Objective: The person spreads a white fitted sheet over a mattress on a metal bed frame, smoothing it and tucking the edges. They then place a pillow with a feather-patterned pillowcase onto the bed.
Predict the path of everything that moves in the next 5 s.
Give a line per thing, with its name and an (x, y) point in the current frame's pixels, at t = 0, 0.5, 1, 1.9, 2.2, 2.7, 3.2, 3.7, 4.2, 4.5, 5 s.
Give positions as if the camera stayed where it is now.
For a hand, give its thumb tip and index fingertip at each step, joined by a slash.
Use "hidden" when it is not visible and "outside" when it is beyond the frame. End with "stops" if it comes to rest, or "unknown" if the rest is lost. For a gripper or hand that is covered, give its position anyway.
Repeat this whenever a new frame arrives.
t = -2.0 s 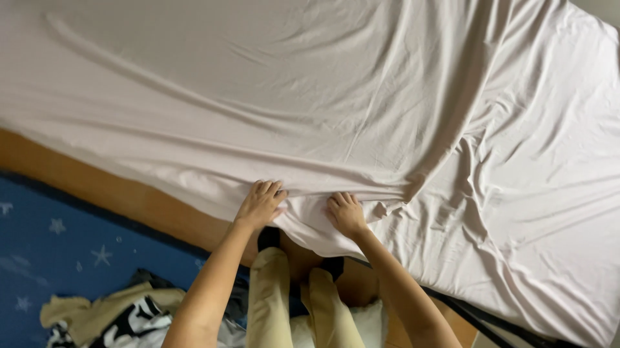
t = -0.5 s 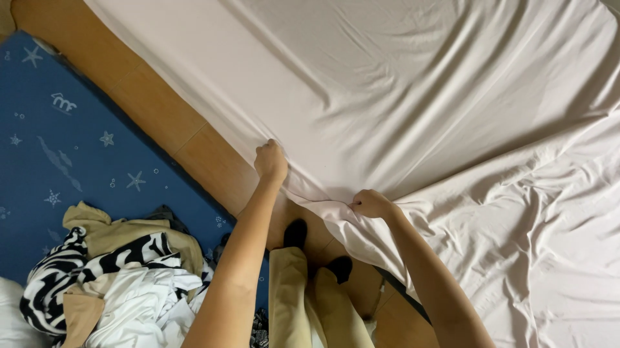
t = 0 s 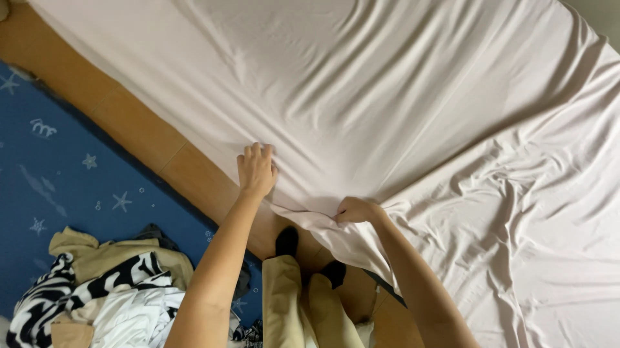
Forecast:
pale pinkish-white fitted sheet: (387, 102) (388, 132) (410, 160) (423, 147) (418, 135) (416, 139) (429, 133) (456, 139) (487, 149) (480, 148) (500, 136)
left hand: (271, 166)/(267, 151) (365, 230)/(367, 218) (390, 217)/(398, 194) (400, 272)/(417, 254) (372, 264)/(378, 262) (414, 228)/(425, 216) (407, 235)/(433, 201) (447, 210)/(471, 185) (505, 194)/(514, 159) (505, 194)/(513, 159) (528, 174)/(538, 137)
right hand: (335, 225)/(341, 225) (434, 210)/(445, 207) (456, 249)/(457, 251) (431, 295)/(431, 295) (435, 317)/(433, 318) (442, 302)/(438, 308) (471, 287)/(481, 291) (503, 249)/(521, 257) (530, 201)/(534, 212) (516, 212)/(516, 212) (563, 236)/(568, 242)

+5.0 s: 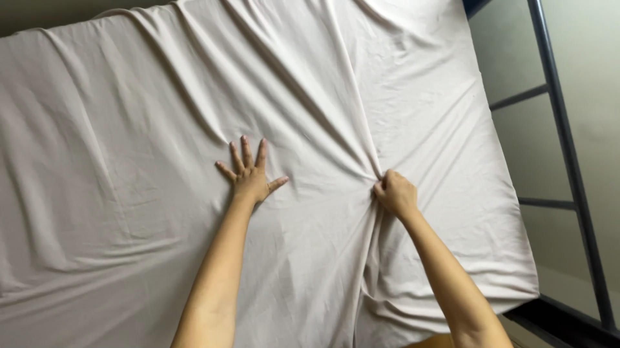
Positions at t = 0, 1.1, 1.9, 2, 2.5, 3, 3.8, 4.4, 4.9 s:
pale pinkish-white fitted sheet: (232, 179) (220, 138) (209, 130) (208, 133) (207, 129) (211, 125) (253, 172) (292, 181) (303, 185)
left hand: (289, 180)/(263, 139) (291, 101)/(262, 46) (199, 73)/(172, 58) (193, 81)/(167, 62) (198, 80)/(170, 62) (194, 80)/(173, 63) (306, 165)/(283, 134) (359, 232)/(343, 185) (383, 262)/(392, 221)
right hand: (378, 182)/(386, 182) (356, 29)/(366, 35) outside/(356, 4) outside/(355, 5) (350, 60)/(358, 66) (351, 111)/(368, 92) (364, 174)/(375, 152) (400, 227)/(404, 235) (464, 221)/(468, 228)

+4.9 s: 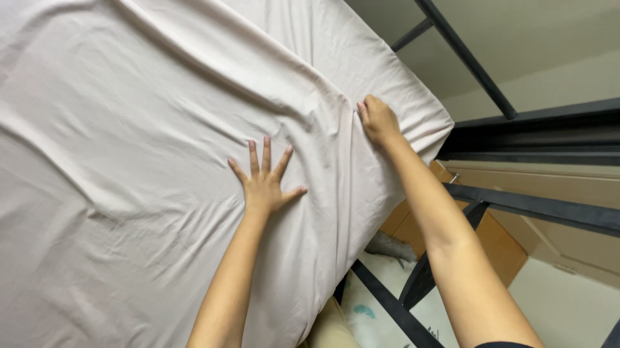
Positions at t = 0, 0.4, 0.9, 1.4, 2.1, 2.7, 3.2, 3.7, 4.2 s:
pale pinkish-white fitted sheet: (174, 174) (180, 152) (164, 136) (193, 99) (233, 80) (233, 74) (232, 82) (230, 85) (240, 81)
left hand: (307, 192)/(290, 149) (308, 192)/(289, 131) (310, 168)/(289, 112) (312, 150)/(293, 88) (341, 119)/(331, 76) (330, 113)/(330, 107) (352, 108)/(339, 103) (338, 103)/(336, 101) (357, 108)/(345, 99)
right hand: (359, 103)/(367, 107) (378, 138)/(398, 129) (380, 133)/(390, 126) (374, 128)/(382, 134) (366, 122)/(370, 131) (391, 129)/(418, 137) (379, 129)/(383, 137) (404, 134)/(402, 145) (426, 124)/(415, 130)

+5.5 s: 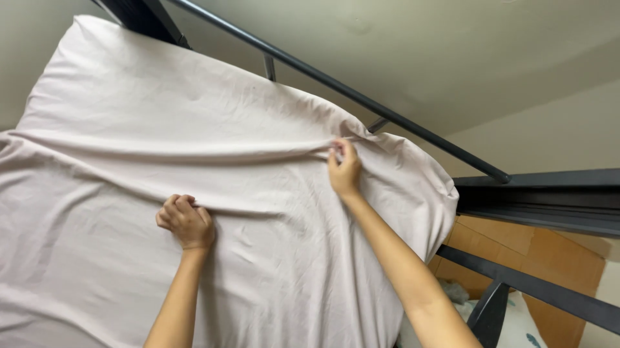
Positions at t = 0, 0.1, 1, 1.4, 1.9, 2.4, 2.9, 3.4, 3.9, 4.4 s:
pale pinkish-white fitted sheet: (199, 217) (197, 224) (154, 256) (164, 255) (153, 252) (129, 240) (129, 245) (121, 246) (120, 236) (103, 234)
left hand: (200, 206)/(193, 199) (204, 204)/(188, 197) (203, 208)/(158, 197) (197, 210)/(152, 195) (166, 196)/(90, 192) (168, 199)/(97, 193) (169, 196)/(102, 193) stops
right hand: (339, 146)/(343, 137) (310, 151)/(311, 145) (256, 74)/(257, 72) (271, 90)/(278, 85) (271, 84)/(279, 78) (107, 98)/(118, 71) (124, 36)/(127, 40) (103, 45)/(113, 31) (121, 45)/(133, 43) (61, 51)/(63, 46)

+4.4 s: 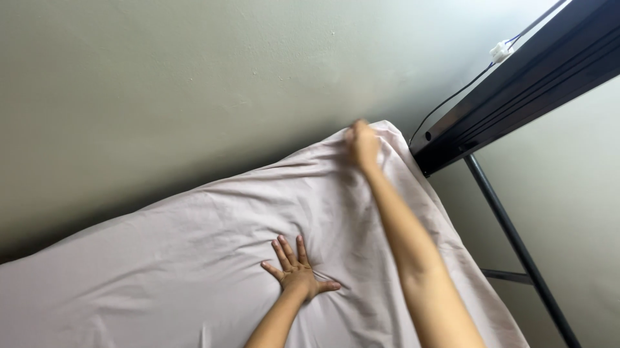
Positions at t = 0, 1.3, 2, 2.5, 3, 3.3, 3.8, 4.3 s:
pale pinkish-white fitted sheet: (271, 271) (282, 310) outside outside outside outside outside outside
left hand: (342, 288)/(295, 238) (338, 285)/(289, 234) outside outside outside outside outside outside
right hand: (351, 130)/(354, 128) (341, 294)/(367, 261) (323, 326)/(366, 292) outside outside outside outside outside

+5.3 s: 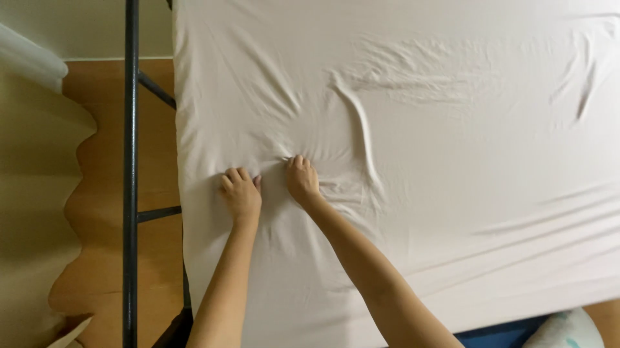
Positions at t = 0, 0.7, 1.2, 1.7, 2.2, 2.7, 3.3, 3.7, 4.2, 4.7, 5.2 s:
pale pinkish-white fitted sheet: (397, 159) (404, 158) (388, 144) (397, 153) (465, 163) (529, 171) (515, 139) stops
white feather-patterned pillow: (567, 334) (567, 334) (567, 334) (567, 334) (567, 334) (567, 334) (567, 334) (567, 334) outside outside outside
left hand: (259, 175)/(237, 171) (244, 170)/(242, 168) (233, 176)/(227, 175) (267, 166)/(259, 150) (423, 235)/(416, 201) (421, 206)/(399, 184) outside outside (571, 331)/(585, 332) outside outside
right hand: (291, 168)/(293, 161) (273, 192)/(278, 168) (286, 210)/(287, 192) (480, 241)/(503, 234) (496, 253)/(518, 240) (549, 282)/(571, 277) outside outside (522, 329)/(503, 340) outside outside

